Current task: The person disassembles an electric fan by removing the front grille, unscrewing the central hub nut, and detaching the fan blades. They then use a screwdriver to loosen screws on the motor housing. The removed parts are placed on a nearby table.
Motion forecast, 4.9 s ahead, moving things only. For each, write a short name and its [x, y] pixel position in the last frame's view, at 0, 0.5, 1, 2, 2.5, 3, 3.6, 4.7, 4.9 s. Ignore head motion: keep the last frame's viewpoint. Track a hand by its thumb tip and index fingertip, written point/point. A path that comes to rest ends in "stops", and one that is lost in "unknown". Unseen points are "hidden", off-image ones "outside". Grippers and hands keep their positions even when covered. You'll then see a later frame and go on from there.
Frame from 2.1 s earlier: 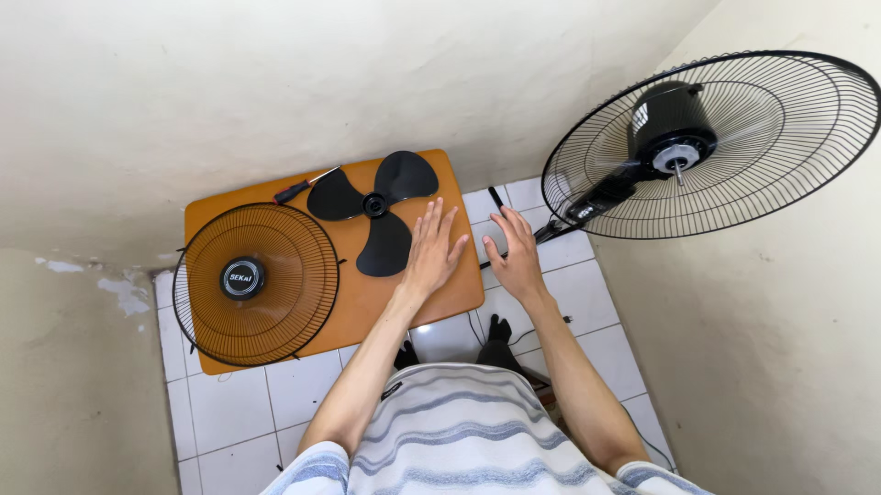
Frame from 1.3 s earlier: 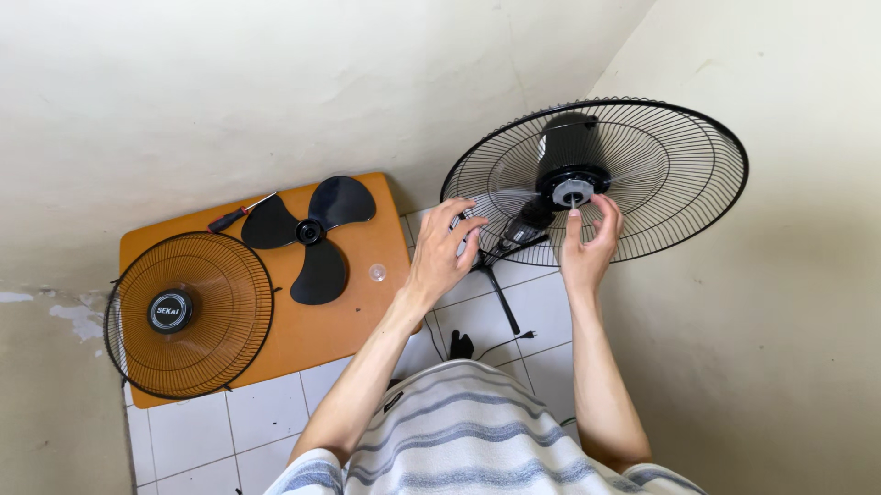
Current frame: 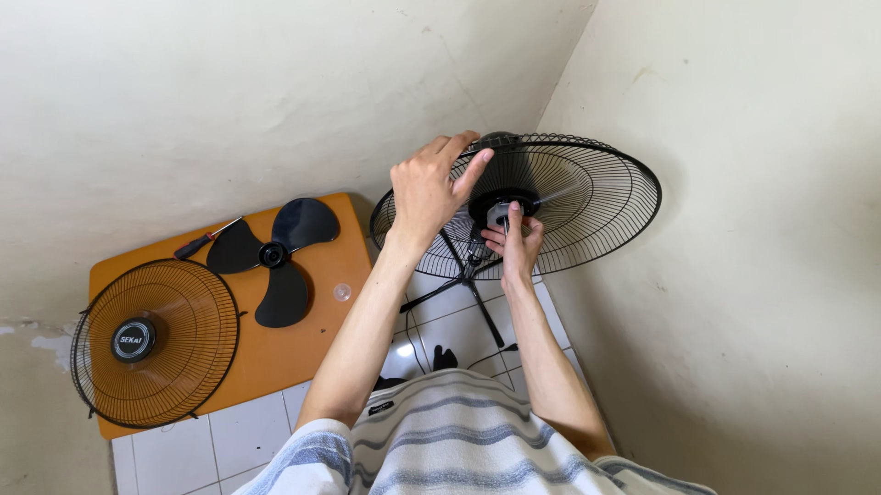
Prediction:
left hand: [490, 151]/[473, 140] [473, 174]/[455, 164] [454, 186]/[438, 171] stops
right hand: [516, 201]/[516, 215] [504, 207]/[511, 220] [487, 208]/[508, 218] [485, 209]/[515, 212] [514, 212]/[483, 215] [509, 209]/[490, 215] [501, 210]/[506, 221] [485, 213]/[510, 218] [484, 214]/[510, 218]

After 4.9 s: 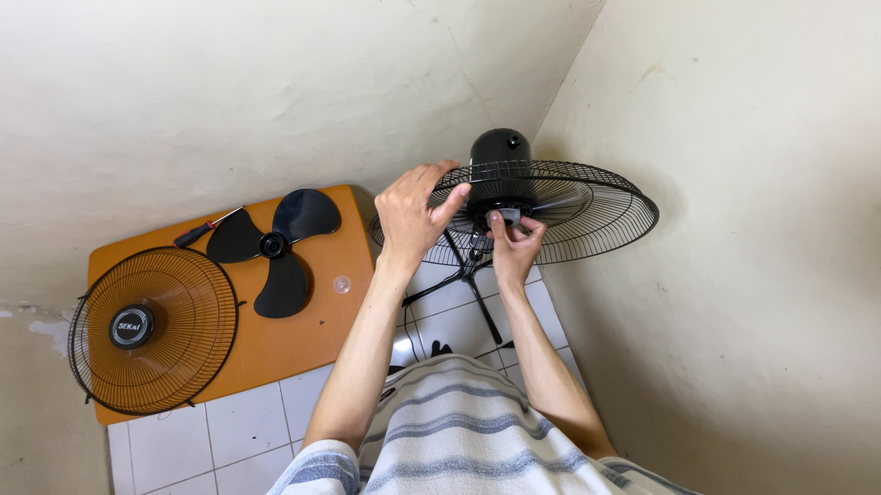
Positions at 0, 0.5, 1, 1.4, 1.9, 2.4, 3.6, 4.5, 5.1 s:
black wire rear fan grille: [516, 212] [515, 210] [514, 209] [514, 210] [513, 217] [506, 217] [506, 212] [493, 213] [492, 216]
left hand: [470, 183]/[453, 167] [470, 183]/[453, 167] [470, 181]/[453, 166] [470, 181]/[454, 167] [469, 187]/[454, 172] [461, 187]/[446, 173] [461, 186]/[444, 167] [451, 180]/[435, 164] [450, 185]/[435, 168]
right hand: [494, 209]/[519, 214] [490, 212]/[520, 214] [485, 216]/[517, 216] [483, 217]/[521, 214] [519, 211]/[492, 224] [506, 206]/[473, 223] [485, 203]/[499, 223] [470, 209]/[503, 215] [494, 199]/[480, 219]

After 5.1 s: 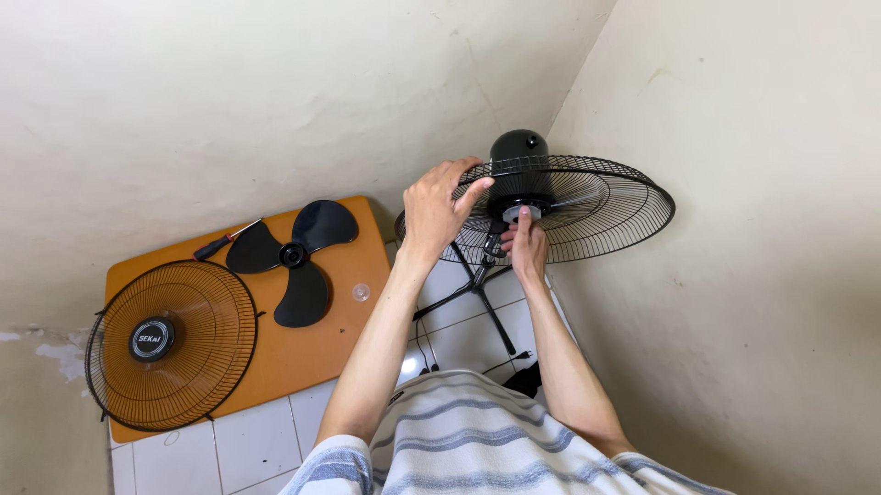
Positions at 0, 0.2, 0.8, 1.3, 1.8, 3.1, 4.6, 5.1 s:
right hand: [526, 198]/[507, 219] [519, 198]/[508, 220] [498, 208]/[521, 217] [496, 209]/[521, 218] [522, 203]/[512, 206] [520, 205]/[520, 209] [507, 209]/[529, 207] [505, 208]/[530, 206]

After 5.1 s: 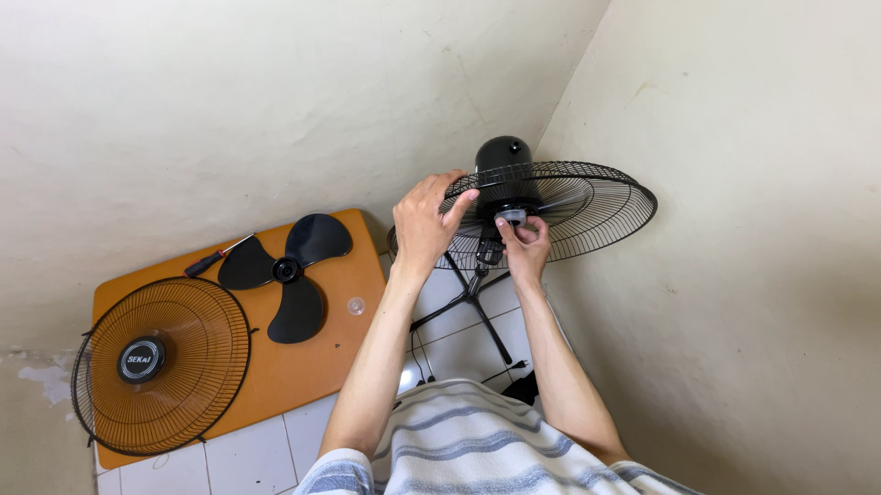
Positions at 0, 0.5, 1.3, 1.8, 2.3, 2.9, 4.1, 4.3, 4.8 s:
black wire rear fan grille: [522, 213] [521, 214] [525, 218] [525, 220] [524, 221] [523, 223] [530, 224] [527, 226] [525, 231]
left hand: [477, 190]/[461, 175] [476, 190]/[459, 175] [480, 199]/[463, 182] [479, 209]/[462, 190] [480, 210]/[461, 191] [480, 208]/[462, 189] [477, 211]/[461, 193] [473, 217]/[456, 197] [470, 229]/[451, 208]
right hand: [498, 215]/[523, 211] [491, 216]/[527, 205] [535, 209]/[494, 220] [521, 204]/[497, 213] [510, 209]/[501, 219] [502, 214]/[509, 220] [512, 214]/[502, 224] [507, 218]/[499, 229] [506, 222]/[495, 231]

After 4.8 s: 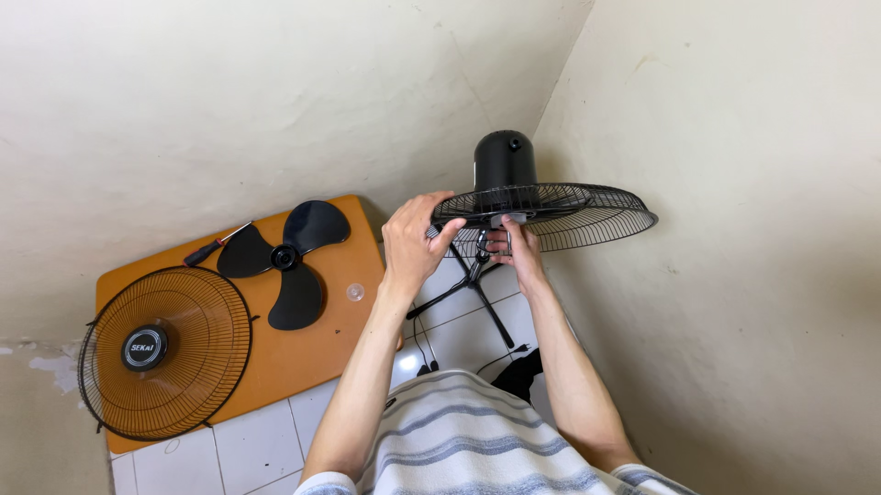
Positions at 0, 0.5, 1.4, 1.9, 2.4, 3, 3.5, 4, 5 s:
left hand: [467, 218]/[448, 196] [469, 225]/[449, 201] [469, 205]/[451, 186] [469, 205]/[451, 187] [458, 212]/[441, 191] [457, 214]/[441, 194] [458, 215]/[441, 196] [456, 214]/[440, 196] [444, 193]/[437, 176]
right hand: [505, 210]/[494, 220] [496, 215]/[499, 224] [503, 210]/[496, 220] [524, 201]/[489, 215] [495, 204]/[500, 221] [490, 209]/[499, 214] [522, 207]/[484, 220] [509, 203]/[494, 214] [522, 201]/[501, 219]

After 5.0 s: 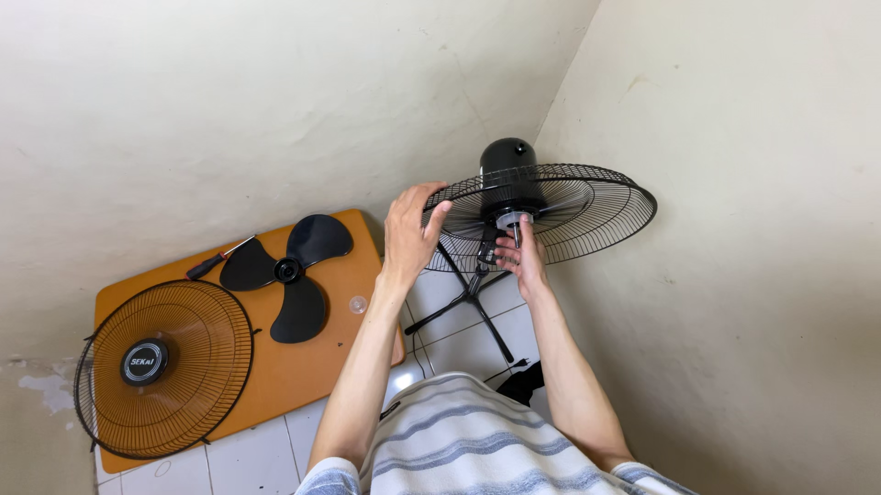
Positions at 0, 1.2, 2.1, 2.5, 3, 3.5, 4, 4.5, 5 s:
translucent grey plastic lock nut: [513, 221] [520, 200] [520, 205] [520, 208] [521, 209] [529, 202] [529, 203] [543, 222] [537, 219]
black wire rear fan grille: [524, 217] [528, 195] [529, 200] [529, 201] [532, 201] [540, 196] stops
left hand: [449, 201]/[442, 185] [534, 137]/[528, 120] [513, 144]/[505, 129] [508, 150]/[501, 133] [504, 147]/[498, 133] [496, 146]/[493, 130] [488, 141]/[483, 122] [481, 153]/[473, 123] [500, 225]/[501, 202]
right hand: [524, 210]/[503, 227] [499, 202]/[535, 198] [509, 215]/[520, 187] [499, 201]/[531, 188] [507, 213]/[514, 195] [506, 204]/[540, 180] [511, 209]/[526, 185] [522, 223]/[558, 201] [517, 228]/[557, 201]

